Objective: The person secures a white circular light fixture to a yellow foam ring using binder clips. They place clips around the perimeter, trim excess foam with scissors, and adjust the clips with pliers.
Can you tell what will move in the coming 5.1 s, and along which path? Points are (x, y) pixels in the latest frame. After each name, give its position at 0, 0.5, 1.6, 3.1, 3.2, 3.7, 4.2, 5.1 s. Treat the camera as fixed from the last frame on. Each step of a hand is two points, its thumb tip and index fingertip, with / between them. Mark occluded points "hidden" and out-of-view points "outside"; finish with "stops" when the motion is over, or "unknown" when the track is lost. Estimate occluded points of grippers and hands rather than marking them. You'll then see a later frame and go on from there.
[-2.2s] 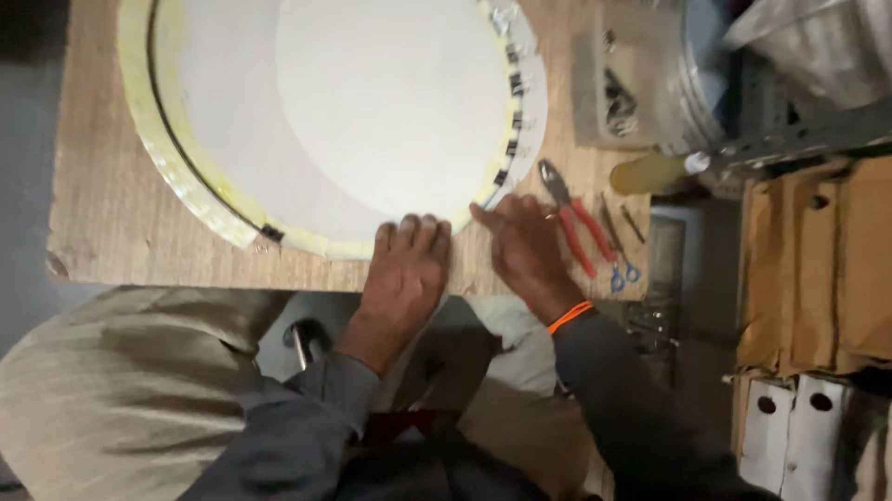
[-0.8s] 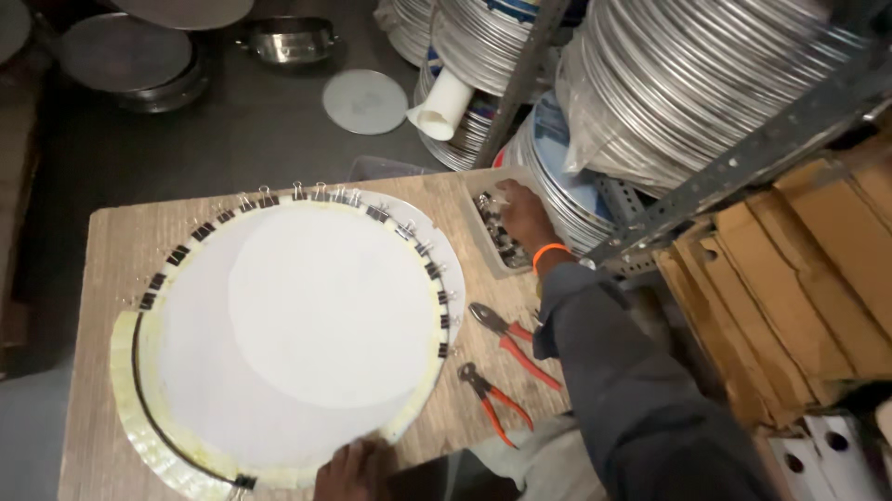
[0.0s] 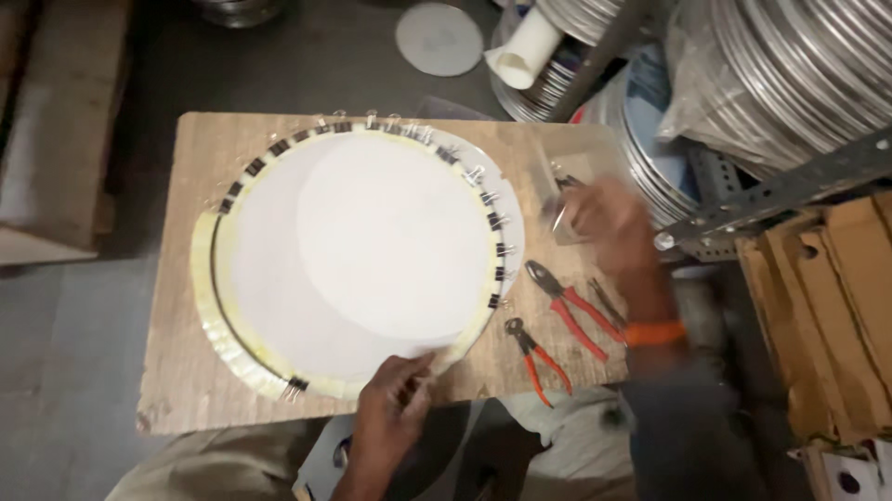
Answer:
white round panel with yellow ring edge: (357, 262) (357, 262) (331, 264) (325, 254) (321, 259) (315, 283) (319, 288) (322, 281)
black binder clip: (560, 212) (426, 417) (482, 372) (472, 446) (473, 429) (475, 375) (470, 366) (462, 336)
left hand: (425, 389)/(429, 355) (430, 417)/(433, 409) (423, 427)/(414, 411) (241, 414)/(248, 425) (233, 422)/(240, 434) (223, 435)/(229, 442) (226, 437)/(230, 446) (328, 417)/(330, 413)
right hand: (595, 198)/(577, 212) (441, 431)/(434, 390) (497, 379)/(496, 379) (491, 457)/(480, 456) (492, 439)/(483, 437) (494, 383)/(493, 389) (489, 370)/(481, 377) (488, 358)/(476, 364)

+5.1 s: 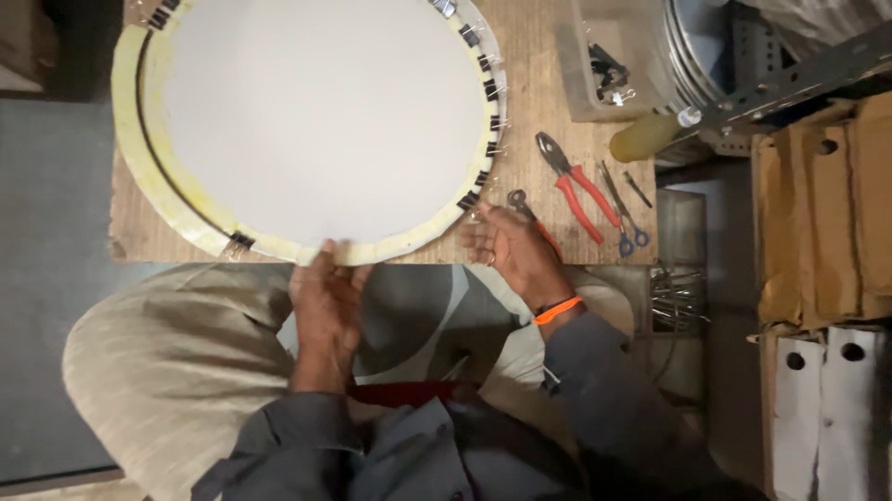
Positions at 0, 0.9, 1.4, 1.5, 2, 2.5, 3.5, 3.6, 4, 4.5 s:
white round panel with yellow ring edge: (318, 103) (296, 65) (300, 77) (301, 80) (316, 93) stops
black binder clip: hidden hidden hidden hidden outside (435, 291) (439, 301) (441, 308) (454, 315) (471, 307)
left hand: (323, 243)/(325, 243) (331, 229)/(326, 247) (332, 230)/(346, 239) (334, 231)/(345, 238) (370, 260)/(386, 273) (437, 277)/(453, 279) (440, 306)/(451, 296) (441, 314)/(462, 288) (449, 339)/(475, 314) (445, 310)/(445, 300)
right hand: (488, 204)/(474, 212) (611, 49)/(607, 42) (615, 39)/(612, 43) (605, 66)/(601, 51) (647, 12)/outside (431, 284)/(425, 272) (450, 336)/(422, 273) (452, 342)/(421, 280) (472, 314)/(457, 299) (493, 314)/(492, 314)

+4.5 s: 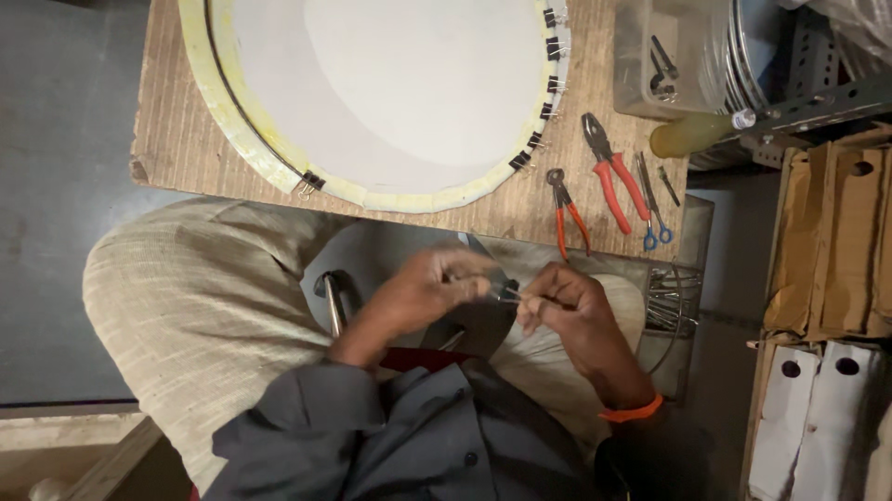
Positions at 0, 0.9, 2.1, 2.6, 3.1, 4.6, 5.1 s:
white round panel with yellow ring edge: (379, 47) (379, 47) (383, 49) (387, 46) (379, 37) (398, 51) (396, 54)
black binder clip: (509, 291) (528, 258) (543, 166) (570, 149) stops
black binder clip: hidden hidden hidden hidden hidden (518, 245) (514, 209)
left hand: (482, 291)/(481, 280) (486, 277)/(487, 280) (366, 221)/(378, 216) (366, 204)/(374, 208) (341, 196)/(366, 209) (385, 198)/(395, 212) (397, 205)/(406, 217)
right hand: (531, 300)/(531, 300) (519, 294)/(520, 264) (504, 200)/(499, 213) (508, 198)/(495, 205) (715, 151)/(708, 164) (530, 256)/(529, 243) (526, 222)/(538, 219)

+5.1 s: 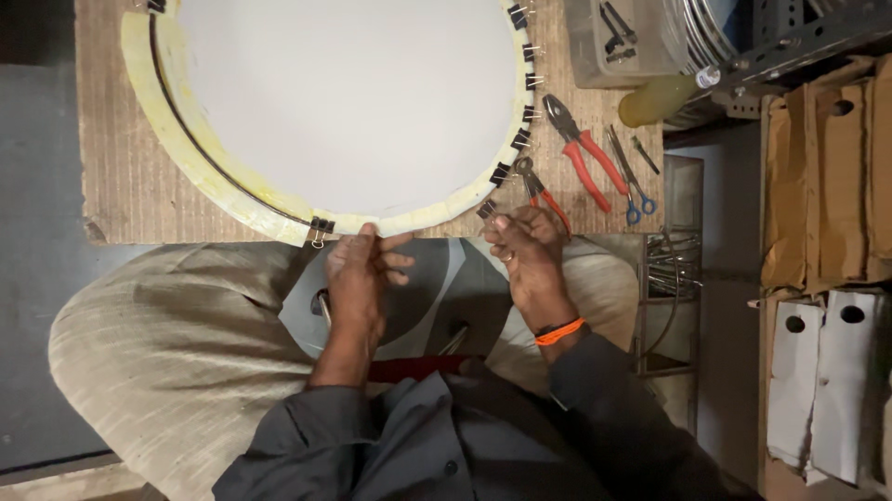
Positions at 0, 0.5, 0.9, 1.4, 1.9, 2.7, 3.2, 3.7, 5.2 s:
white round panel with yellow ring edge: (340, 72) (345, 75) (341, 79) (345, 74) (340, 62) (355, 67) (355, 67) (355, 67) (347, 55)
black binder clip: (486, 209) (490, 207) (485, 195) (485, 179) stops
black binder clip: hidden hidden hidden hidden hidden (507, 153) (450, 279) (478, 223) (463, 193)
left hand: (367, 224)/(379, 235) (375, 227)/(388, 242) (380, 230)/(394, 244) (381, 226)/(396, 232) (364, 219)/(387, 231) (419, 242)/(433, 256) (443, 281)/(441, 289) (383, 242)/(387, 237) (330, 236)/(330, 240)
right hand: (501, 220)/(513, 215) (504, 217)/(519, 214) (500, 204)/(514, 206) (545, 223)/(550, 213) outside (546, 153)/(523, 158) (469, 282)/(461, 275) (482, 238)/(485, 246) (606, 143)/(601, 130)

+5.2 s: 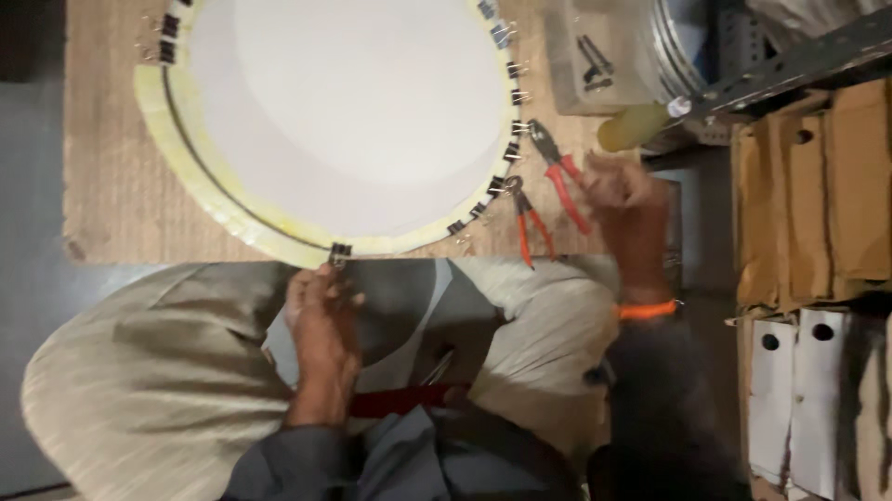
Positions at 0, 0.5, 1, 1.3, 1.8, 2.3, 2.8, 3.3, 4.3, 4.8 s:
white round panel with yellow ring edge: (340, 89) (331, 82) (333, 75) (352, 84) (353, 93) (353, 93) (352, 99) (352, 104) (345, 84) (340, 75)
black binder clip: hidden hidden (636, 69) (527, 228) (437, 293) (431, 301) (448, 252) (441, 241) stops
left hand: (321, 270)/(321, 274) (270, 259)/(306, 257) (291, 251)/(314, 252) (318, 253)/(338, 246) (414, 305)/(420, 307) (414, 301)/(416, 308) (343, 268)/(344, 273) (334, 268)/(345, 270) (305, 246)/(335, 243) (326, 236)/(341, 247)
right hand: (597, 181)/(592, 168) (597, 76)/(593, 61) (644, 57)/(634, 31) (537, 226)/(532, 214) (450, 297)/(445, 291) (443, 314)/(435, 308) (456, 263)/(452, 273) (452, 250)/(446, 262) (666, 98)/(659, 94) (595, 65)/(592, 48)

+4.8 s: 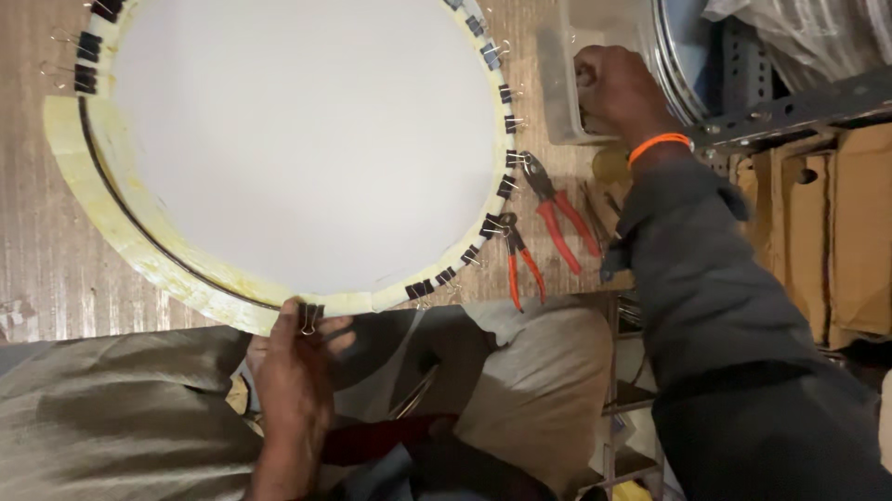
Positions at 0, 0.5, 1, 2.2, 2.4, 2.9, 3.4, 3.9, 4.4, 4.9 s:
white round panel with yellow ring edge: (298, 122) (298, 124) (301, 138) (303, 155) (303, 155) (300, 157) (302, 164) (301, 159) (311, 160) (322, 159)
black binder clip: hidden (620, 69) (599, 189) (383, 384) (395, 357) (392, 333) (389, 323) (400, 324) stops
left hand: (289, 301)/(307, 310) (286, 301)/(303, 299) (297, 316)/(318, 312) (362, 361)/(368, 361) (303, 341)/(294, 329) (274, 323)/(280, 334) (288, 324)/(293, 324) (277, 321)/(294, 316) (275, 320)/(298, 311) (298, 317)/(316, 324)
right hand: (586, 92)/(583, 73) (638, 70)/(630, 45) (599, 197)/(602, 180) (396, 387)/(391, 381) (403, 362)/(397, 361) (399, 338)/(391, 343) (402, 327)/(395, 334) (414, 349)/(389, 350) (443, 339)/(420, 322) (400, 381)/(380, 372)

